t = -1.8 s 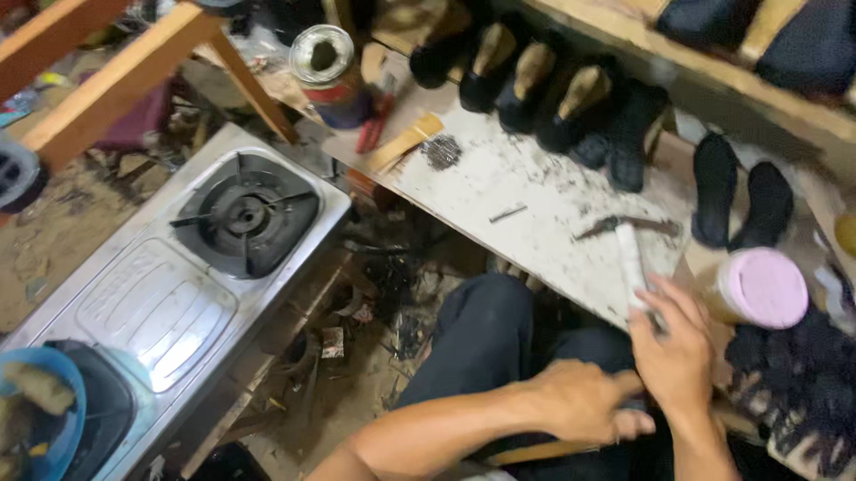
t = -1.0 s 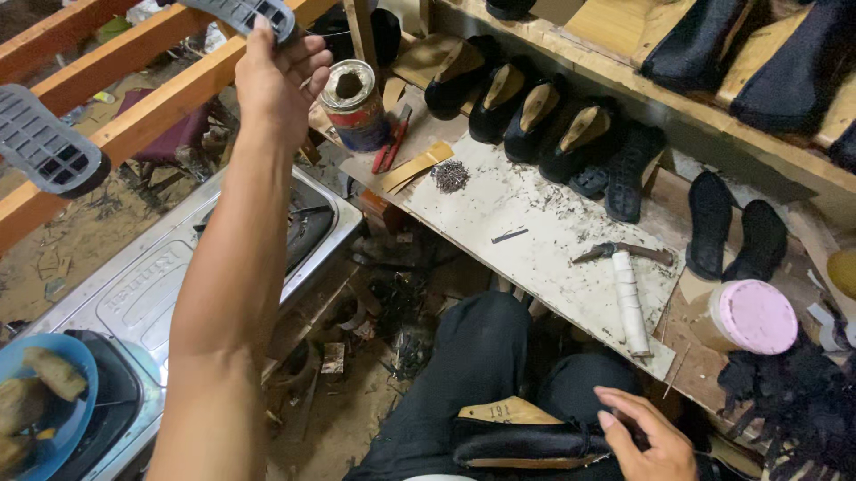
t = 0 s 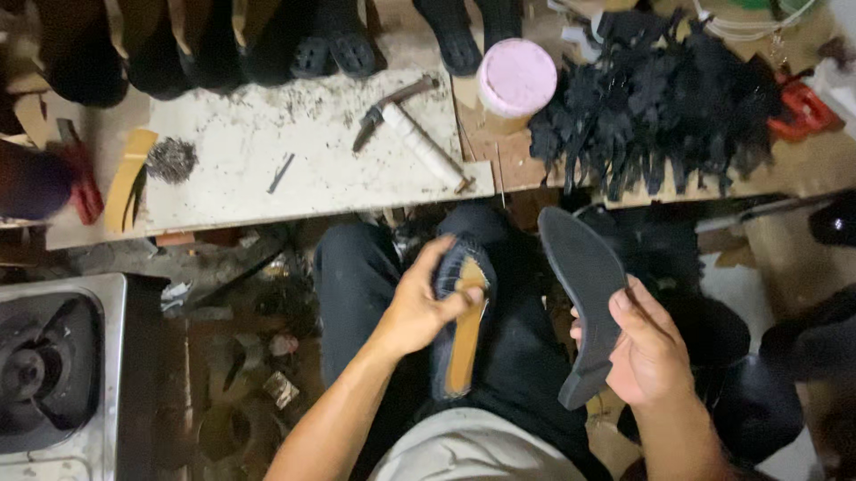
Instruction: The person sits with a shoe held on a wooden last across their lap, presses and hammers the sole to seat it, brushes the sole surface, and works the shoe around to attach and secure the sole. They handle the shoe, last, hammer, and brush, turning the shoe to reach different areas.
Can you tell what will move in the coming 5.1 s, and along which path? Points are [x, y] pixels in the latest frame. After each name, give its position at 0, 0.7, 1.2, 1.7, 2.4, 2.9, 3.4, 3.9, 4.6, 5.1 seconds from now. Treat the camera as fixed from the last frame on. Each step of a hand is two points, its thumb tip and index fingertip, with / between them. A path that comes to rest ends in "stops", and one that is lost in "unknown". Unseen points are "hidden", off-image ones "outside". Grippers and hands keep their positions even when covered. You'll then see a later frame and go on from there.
dark grey rubber sole: [590, 297] [479, 343] [485, 337] [482, 364] [443, 398] [425, 395] [423, 402] [432, 423] [439, 425] [452, 335]
black shoe on wooden last: [461, 318] [433, 309] [422, 308] [425, 325] [420, 356] [416, 359] [413, 367] [433, 383] [434, 375] [434, 299]
left hand: [477, 295]/[457, 237] [398, 290]/[431, 264] [417, 310]/[430, 262] [420, 334]/[421, 290] [388, 373]/[385, 357] [384, 374]/[382, 359] [386, 390]/[383, 376] [393, 407]/[389, 390] [391, 406]/[389, 392] [425, 370]/[417, 335]
right hand: [615, 298]/[597, 277] [499, 349]/[495, 342] [510, 350]/[506, 341] [506, 369]/[501, 359] [454, 399]/[456, 387] [430, 391]/[445, 389] [436, 404]/[452, 399] [468, 421]/[492, 420] [467, 411]/[465, 386] [462, 302]/[460, 279]

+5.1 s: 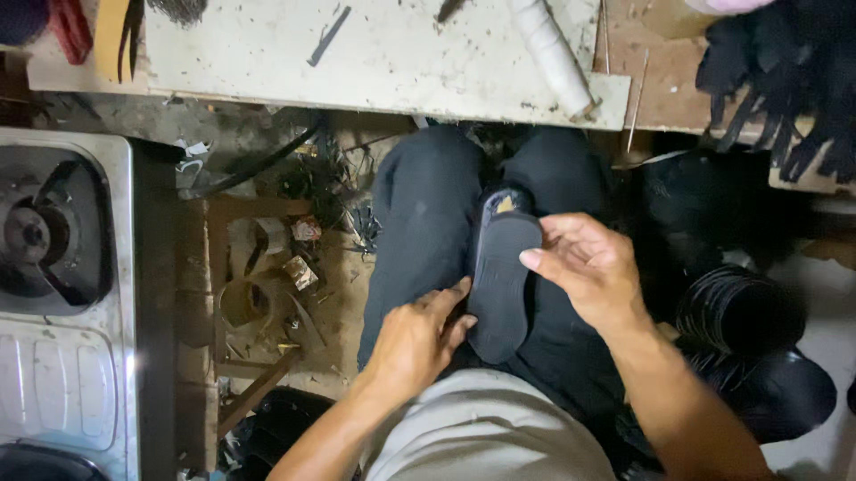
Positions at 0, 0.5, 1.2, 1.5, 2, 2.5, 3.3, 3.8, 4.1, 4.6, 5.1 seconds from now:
dark grey rubber sole: [503, 287] [501, 297] [507, 270] [507, 284] [505, 324] [492, 333] [448, 372] [444, 377] [447, 380] [461, 377] [504, 372]
black shoe on wooden last: [500, 254] [508, 250] [514, 230] [516, 237] [504, 275] [490, 299] [447, 337] [449, 342] [452, 346] [460, 346] [494, 347]
left hand: [467, 324]/[465, 283] [489, 270]/[486, 245] [507, 240]/[496, 219] [515, 253]/[507, 194] [512, 306]/[493, 263] [507, 336]/[499, 300] [422, 383]/[419, 343] [427, 380]/[420, 359] [427, 384]/[418, 369] [426, 396]/[423, 359] [498, 379]/[504, 314]
right hand: [529, 260]/[534, 232] [522, 281]/[534, 251] [530, 257]/[541, 236] [532, 263]/[541, 242] [523, 320]/[546, 293] [511, 337]/[526, 314] [487, 371]/[487, 349] [465, 379]/[474, 371] [468, 379]/[477, 369] [502, 374]/[515, 336] [512, 363]/[531, 359]

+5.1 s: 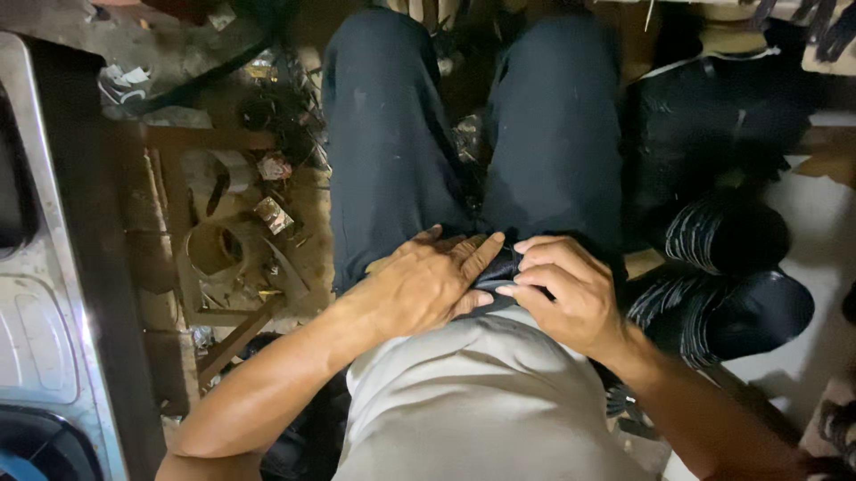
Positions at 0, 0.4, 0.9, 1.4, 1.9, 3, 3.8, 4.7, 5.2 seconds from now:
dark grey rubber sole: [495, 297] [512, 288] [508, 313] [504, 312] [523, 322] [517, 332] [478, 276] [465, 232] [455, 310]
black shoe on wooden last: [484, 271] [499, 269] [498, 290] [487, 285] [499, 303] [487, 307] [465, 293] [504, 234] [467, 279]
left hand: [489, 304]/[495, 235] [481, 305]/[490, 249] [483, 328]/[504, 256] [504, 321]/[512, 257] [497, 344]/[516, 281] [488, 354]/[502, 297] [451, 272]/[454, 207] [408, 123]/[441, 67] [415, 312]/[407, 268]
right hand: [504, 287]/[524, 281] [501, 290]/[532, 249] [523, 323]/[537, 296] [515, 306]/[529, 299] [512, 330]/[524, 284] [514, 341]/[526, 306] [557, 286]/[528, 211] [535, 234]/[498, 224] [503, 317]/[492, 273]

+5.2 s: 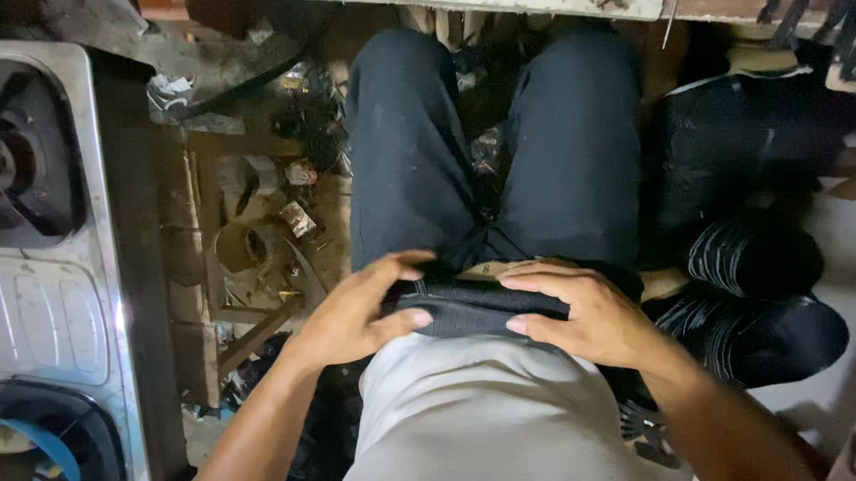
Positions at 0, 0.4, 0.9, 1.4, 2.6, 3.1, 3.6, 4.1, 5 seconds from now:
dark grey rubber sole: [468, 319] [483, 336] [495, 346] [488, 336] [472, 333] [473, 260] [519, 269] [525, 253] [533, 242]
black shoe on wooden last: [481, 289] [487, 301] [499, 310] [497, 303] [475, 299] [452, 266] [483, 274] [490, 259] [492, 252]
hammer with white wrapped handle: outside outside outside outside outside outside [631, 226] [589, 278] [617, 251]
left hand: [428, 318]/[423, 275] [465, 345]/[461, 305] [447, 349]/[446, 303] [426, 344]/[431, 289] [460, 315]/[452, 281] [436, 125]/[463, 127] [499, 142]/[510, 161] [518, 143]/[516, 152] [553, 190]/[518, 159]
right hand: [516, 329]/[507, 284] [506, 340]/[507, 305] [539, 368]/[539, 303] [557, 355]/[555, 303] [485, 311]/[506, 283] outside [649, 217]/[644, 138] [558, 274]/[561, 253] [589, 239]/[573, 234]

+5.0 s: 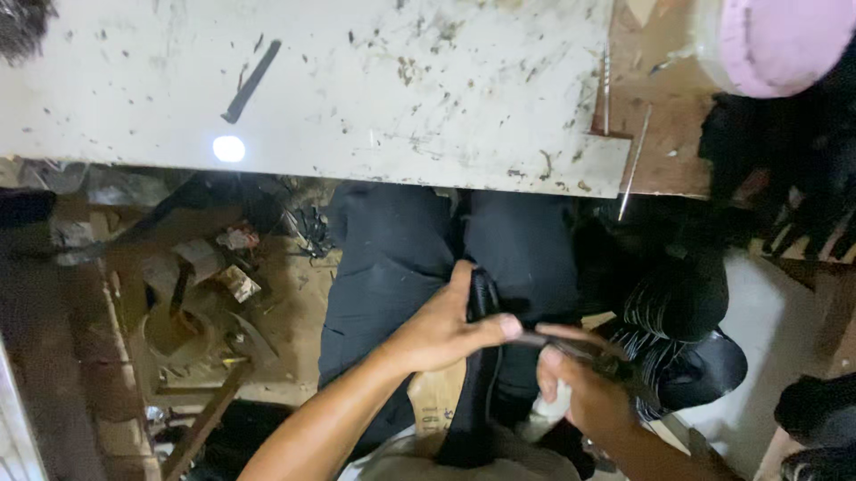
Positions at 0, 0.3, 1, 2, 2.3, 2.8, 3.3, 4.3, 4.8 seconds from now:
dark grey rubber sole: [496, 363] [495, 339] [532, 403] [499, 344] [491, 331] [494, 301] [493, 317] [503, 316] [535, 357]
black shoe on wooden last: [459, 374] [460, 372] [514, 402] [504, 399] [457, 327] [456, 298] [454, 308] [466, 312] [491, 357]
hammer with white wrapped handle: [568, 363] [570, 328] [637, 461] [646, 480] outside outside [563, 424] [553, 346] [592, 385]
left hand: [513, 323]/[476, 265] [516, 354]/[476, 279] [536, 440]/[541, 354] outside [457, 344]/[498, 340] [449, 311]/[480, 302] [455, 328]/[476, 305] [462, 343]/[476, 303] [464, 395]/[480, 314]
right hand: [543, 348]/[529, 338] [538, 324]/[534, 308] [596, 435]/[601, 387] [597, 420]/[596, 368] [523, 468]/[555, 428] [508, 442]/[518, 416] [521, 398]/[525, 375] [536, 331]/[529, 319] [569, 340]/[550, 324]

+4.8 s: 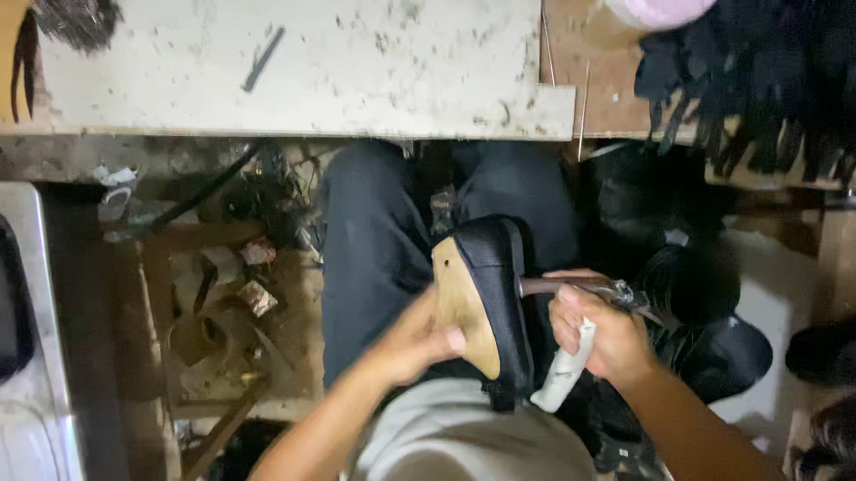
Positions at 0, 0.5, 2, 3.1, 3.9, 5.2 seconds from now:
dark grey rubber sole: [523, 301] [497, 311] [509, 394] [486, 286] [497, 298] [490, 291]
black shoe on wooden last: [483, 305] [465, 317] [470, 389] [454, 279] [465, 294] [458, 287]
hammer with white wrapped handle: [578, 318] [563, 307] [594, 381] [578, 354] [587, 347] [568, 366]
left hand: [458, 337]/[471, 271] [469, 249]/[462, 240] [480, 431]/[477, 372] [450, 300]/[468, 285] [464, 317]/[472, 293] [454, 317]/[466, 290]
right hand: [557, 290]/[540, 280] [532, 295]/[520, 281] [562, 387]/[541, 360] [544, 361]/[535, 321] [556, 343]/[543, 326] [532, 368]/[524, 349]

